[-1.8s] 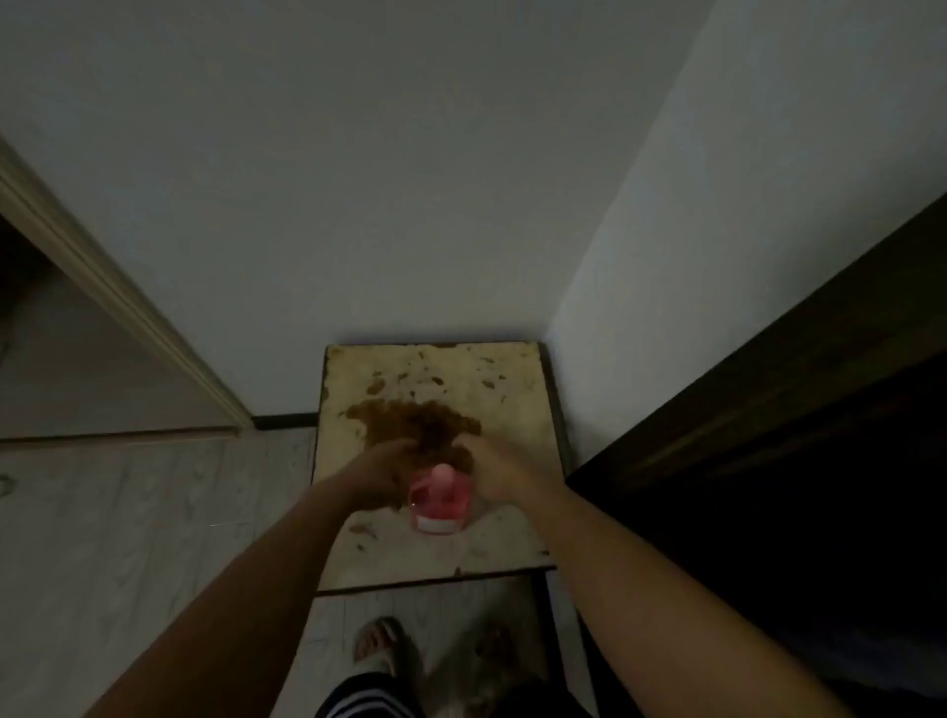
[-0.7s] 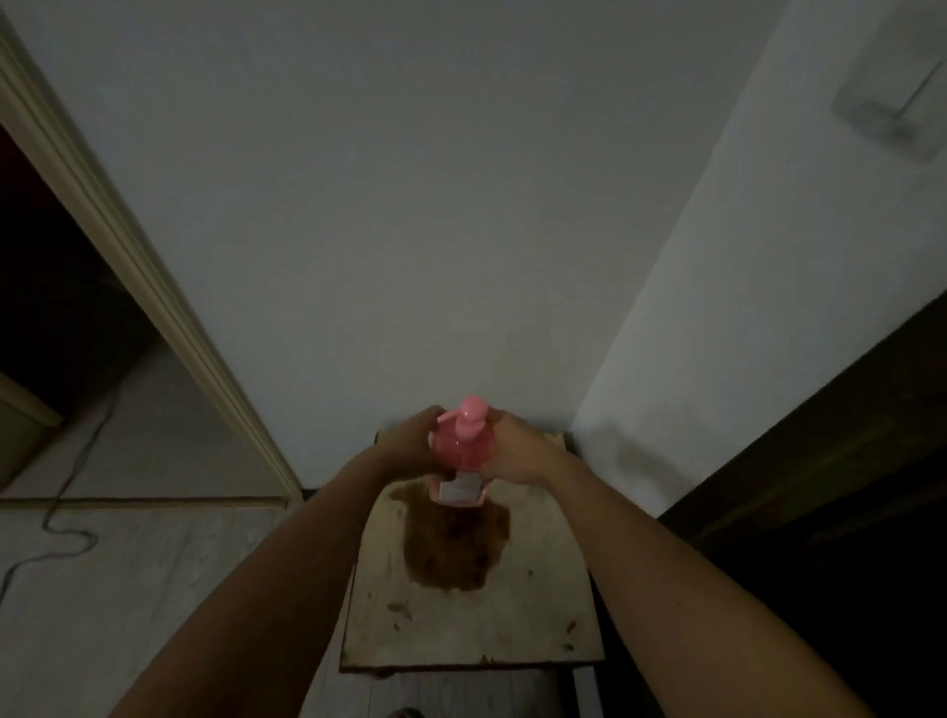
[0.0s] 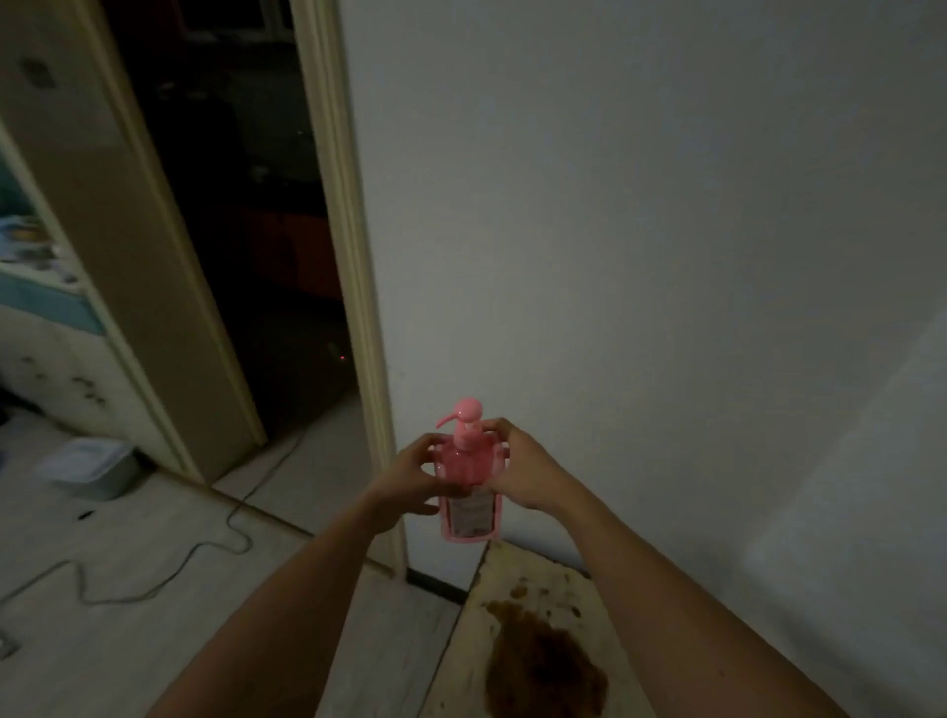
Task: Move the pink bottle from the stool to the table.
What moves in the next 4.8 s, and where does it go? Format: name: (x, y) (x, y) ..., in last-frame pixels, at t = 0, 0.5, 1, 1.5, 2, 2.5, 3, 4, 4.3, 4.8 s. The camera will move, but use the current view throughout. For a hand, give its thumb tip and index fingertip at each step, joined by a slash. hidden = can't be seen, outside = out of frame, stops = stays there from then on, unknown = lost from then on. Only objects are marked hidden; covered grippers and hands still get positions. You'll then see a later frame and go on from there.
pink pump bottle: (469, 478) (232, 456) outside outside outside outside outside outside outside outside
left hand: (467, 488)/(458, 444) (247, 468)/(244, 428) (7, 479)/outside outside outside outside outside outside outside outside
right hand: (467, 477)/(469, 434) (231, 452)/(228, 417) outside outside outside outside outside outside outside outside

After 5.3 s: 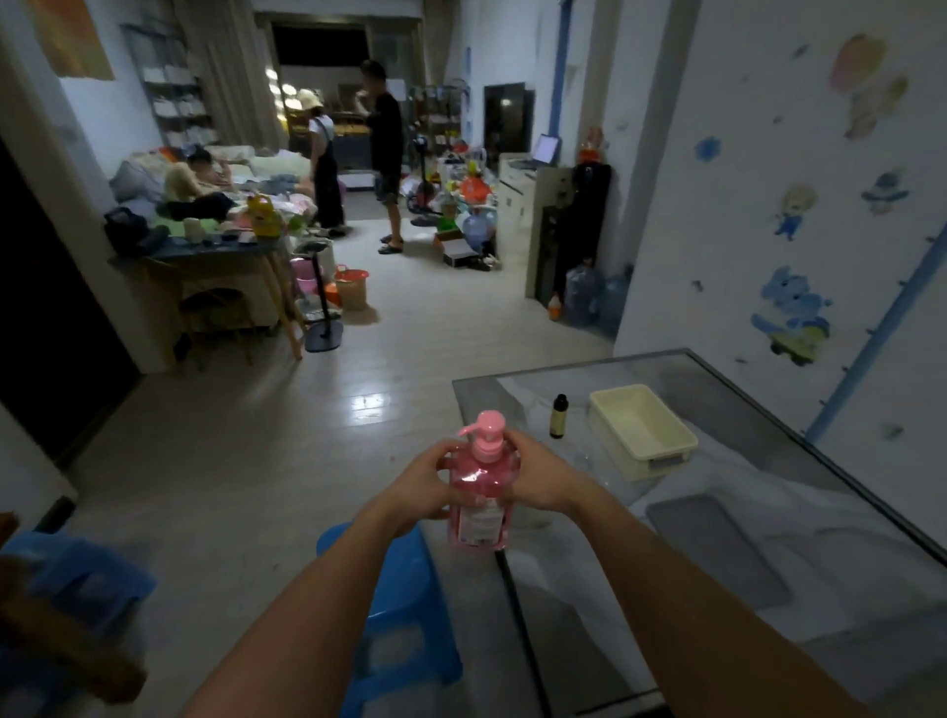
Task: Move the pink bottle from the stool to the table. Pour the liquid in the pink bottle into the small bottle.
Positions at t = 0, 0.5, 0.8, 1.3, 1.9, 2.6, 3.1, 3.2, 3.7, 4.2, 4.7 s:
pink pump bottle: (482, 489) (599, 480) (647, 506) (649, 556) (638, 568) (644, 562) stops
left hand: (482, 503)/(476, 451) (593, 475)/(601, 441) (638, 491)/(647, 467) (627, 541)/(657, 517) (611, 537)/(650, 524) (687, 415)/(696, 415) (668, 388)/(676, 390) (666, 385)/(673, 388) (684, 401)/(701, 403) (646, 433)/(656, 438) (596, 497)/(623, 475)
right hand: (475, 492)/(469, 451) (593, 471)/(609, 437) (638, 493)/(661, 468) (640, 543)/(657, 528) (629, 561)/(669, 537) (730, 453)/(755, 460) (708, 424)/(734, 432) (710, 422)/(734, 432) (720, 436)/(713, 453) (698, 454)/(683, 459) (673, 481)/(644, 484)

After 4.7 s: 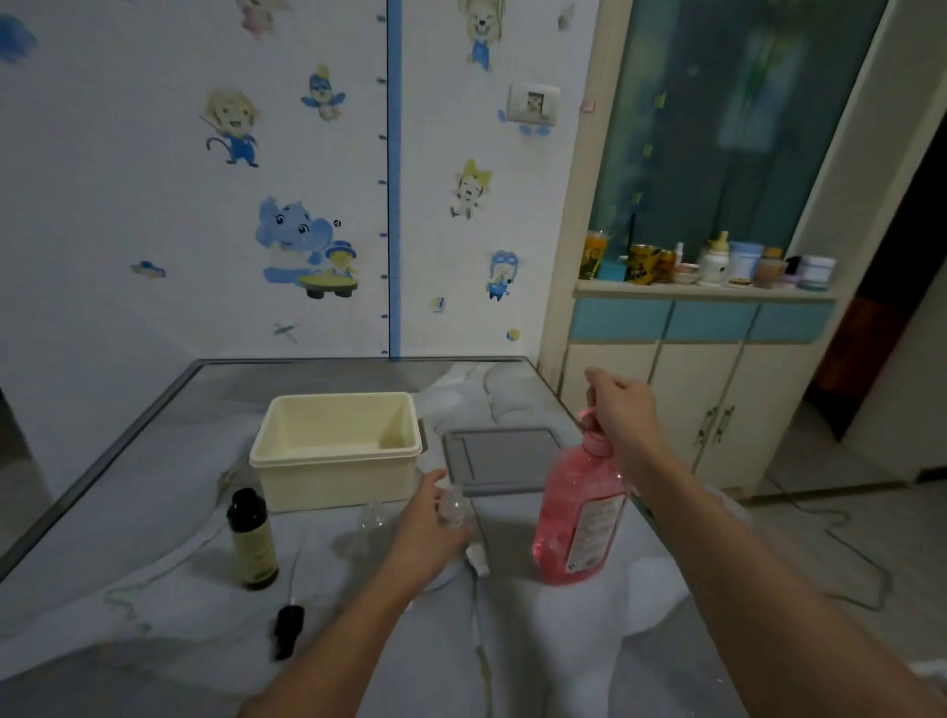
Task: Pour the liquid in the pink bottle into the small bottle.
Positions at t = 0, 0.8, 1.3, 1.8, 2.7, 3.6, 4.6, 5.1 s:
small clear bottle with white label: (451, 512) (456, 481) (489, 448) (503, 441) (504, 448) (506, 438) (509, 443) (508, 446)
left hand: (468, 533)/(451, 476) (472, 483)/(467, 453) (510, 451)/(503, 412) (528, 443)/(523, 422) (528, 451)/(534, 436) (531, 438)/(536, 423) (531, 443)/(537, 425) (528, 448)/(532, 429)
right hand: (588, 374)/(593, 401) (552, 371)/(543, 406) (551, 409)/(537, 423) (549, 406)/(542, 424) (543, 445)/(545, 424) (545, 413)/(542, 431) (536, 414)/(532, 427) (529, 437)/(538, 421)

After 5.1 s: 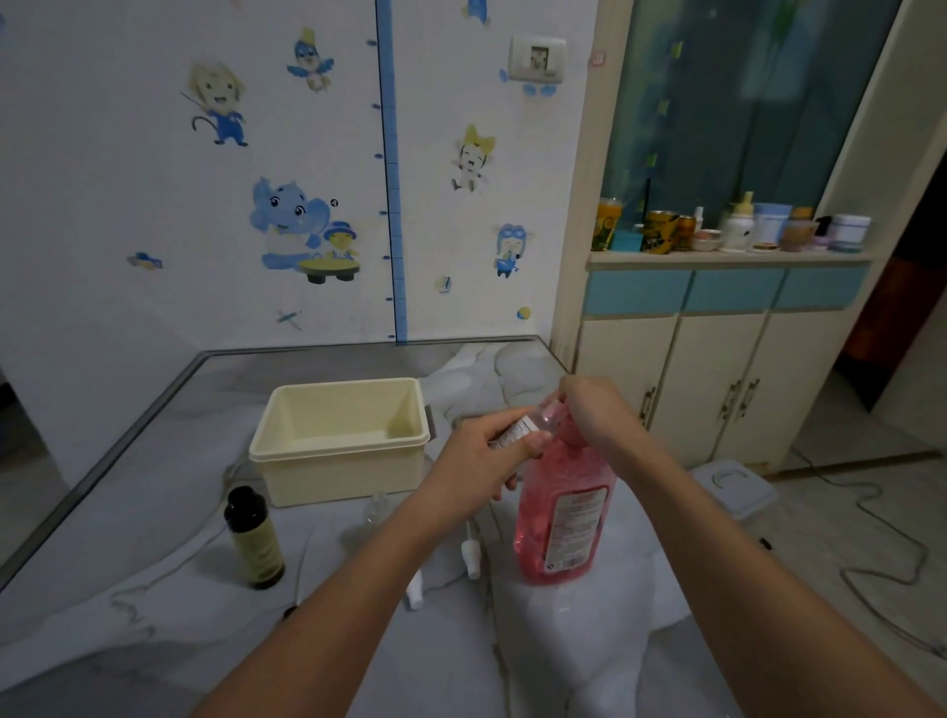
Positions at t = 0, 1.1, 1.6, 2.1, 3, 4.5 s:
right hand: (543, 422)/(552, 404) (554, 406)/(552, 413) (566, 419)/(562, 408) (573, 409)/(561, 398) (555, 405)/(555, 409) (566, 379)/(555, 401)

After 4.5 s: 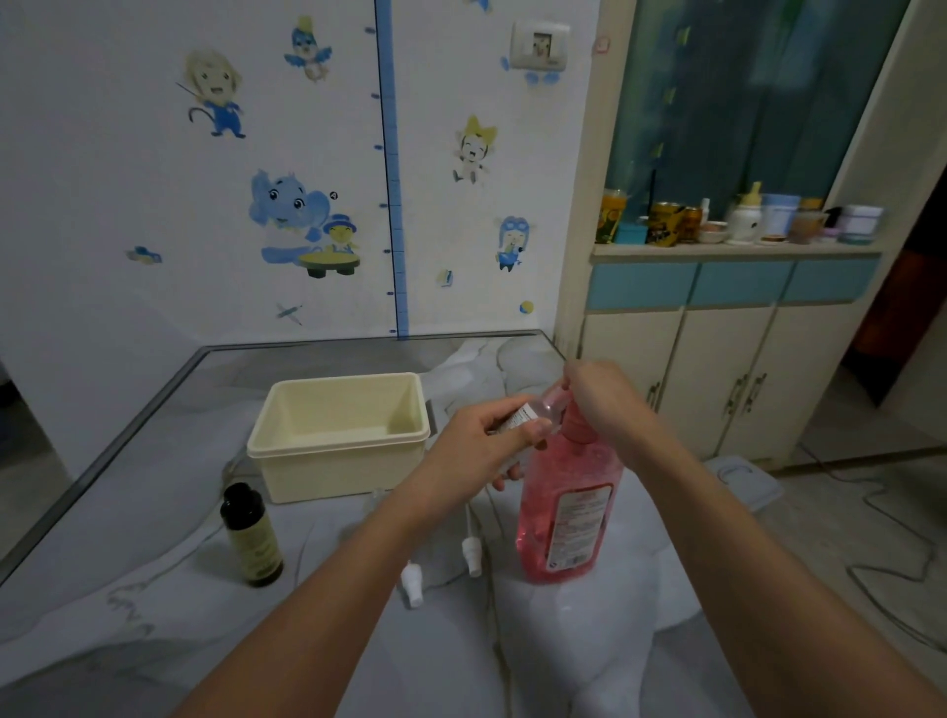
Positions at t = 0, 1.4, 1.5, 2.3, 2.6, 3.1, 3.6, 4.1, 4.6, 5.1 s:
right hand: (569, 373)/(557, 396) (555, 396)/(550, 413) (566, 390)/(557, 417) (565, 400)/(559, 408) (562, 422)/(563, 407) (554, 417)/(555, 407) (561, 423)/(559, 403) (570, 413)/(561, 404) (560, 402)/(560, 415) (558, 409)/(558, 400)

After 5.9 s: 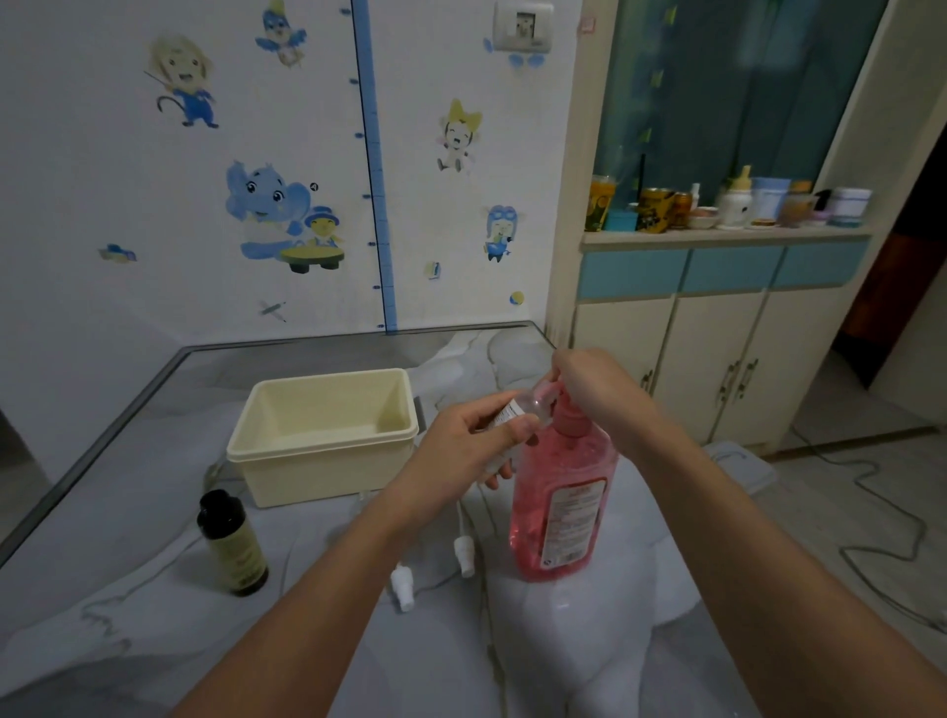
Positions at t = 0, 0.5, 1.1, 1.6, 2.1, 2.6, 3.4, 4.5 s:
small clear bottle with white label: (513, 417) (513, 417) (513, 418) (514, 424) (513, 425) (514, 417) (465, 433) (363, 444)
left hand: (533, 419)/(542, 397) (532, 421)/(542, 402) (533, 420)/(543, 403) (534, 426)/(547, 403) (533, 427)/(544, 410) (535, 418)/(541, 399) (488, 419)/(471, 391) (383, 423)/(364, 397)
right hand: (561, 364)/(544, 389) (558, 394)/(552, 391) (557, 372)/(550, 405) (548, 384)/(544, 406) (550, 401)/(549, 390) (556, 368)/(540, 394) (550, 322)/(538, 346) (456, 521)/(459, 510)

